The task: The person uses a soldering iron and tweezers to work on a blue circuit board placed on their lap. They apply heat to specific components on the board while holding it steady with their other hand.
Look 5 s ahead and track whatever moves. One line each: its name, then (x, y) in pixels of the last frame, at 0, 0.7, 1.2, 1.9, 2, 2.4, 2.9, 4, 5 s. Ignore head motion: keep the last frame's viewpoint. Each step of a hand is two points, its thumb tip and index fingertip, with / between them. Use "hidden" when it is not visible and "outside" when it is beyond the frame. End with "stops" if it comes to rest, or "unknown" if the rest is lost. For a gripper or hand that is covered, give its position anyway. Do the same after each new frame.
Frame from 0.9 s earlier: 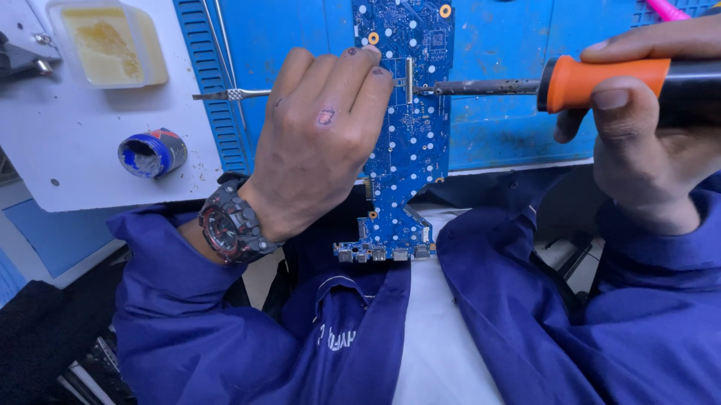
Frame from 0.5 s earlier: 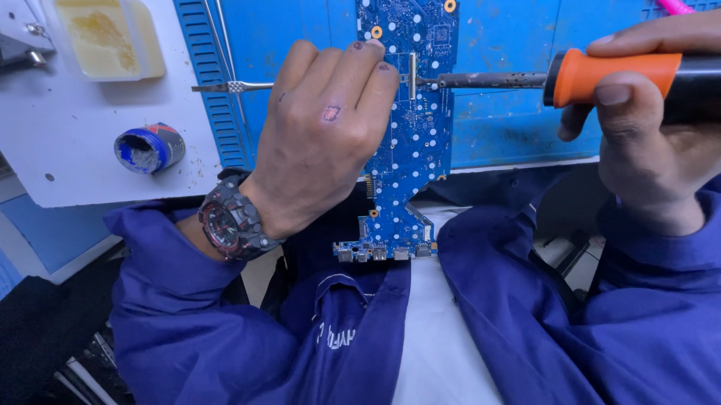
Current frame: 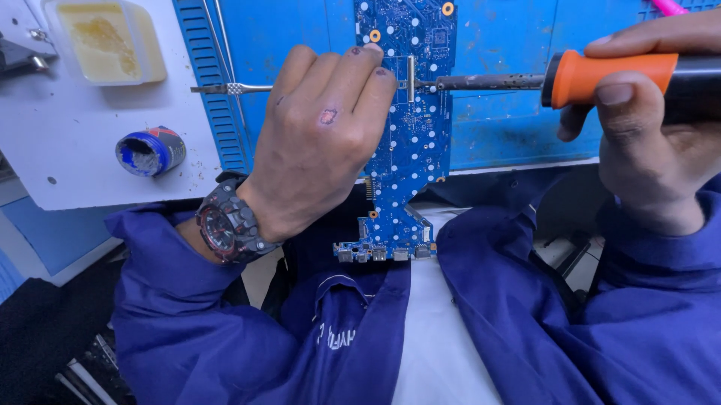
left hand: (376, 64)/(371, 96) (381, 66)/(372, 94) (378, 63)/(374, 91) (377, 59)/(376, 85) (377, 59)/(375, 87) (377, 59)/(376, 86) (382, 51)/(381, 68) (380, 49)/(380, 66) (375, 58)/(376, 80)
right hand: (623, 79)/(604, 46) (622, 81)/(606, 46) (629, 79)/(606, 48) (648, 62)/(611, 41) (648, 61)/(610, 39) (644, 69)/(611, 42) (642, 72)/(608, 43) (642, 68)/(606, 44) (641, 79)/(606, 49)

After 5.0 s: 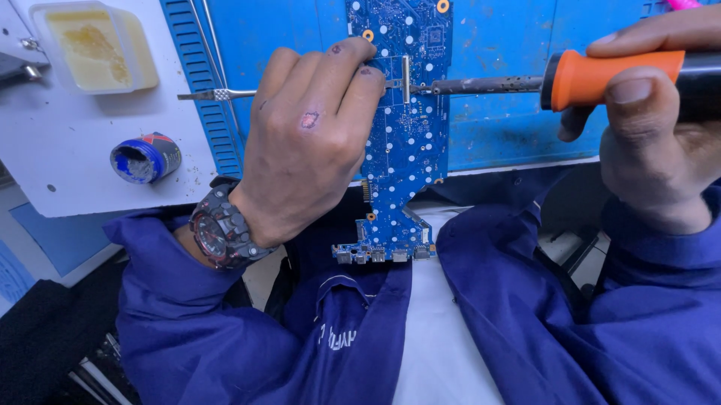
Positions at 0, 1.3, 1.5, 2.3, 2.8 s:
right hand: (640, 79)/(606, 46) (618, 79)/(597, 51) (621, 81)/(599, 55) (613, 83)/(594, 56) (615, 91)/(598, 61)

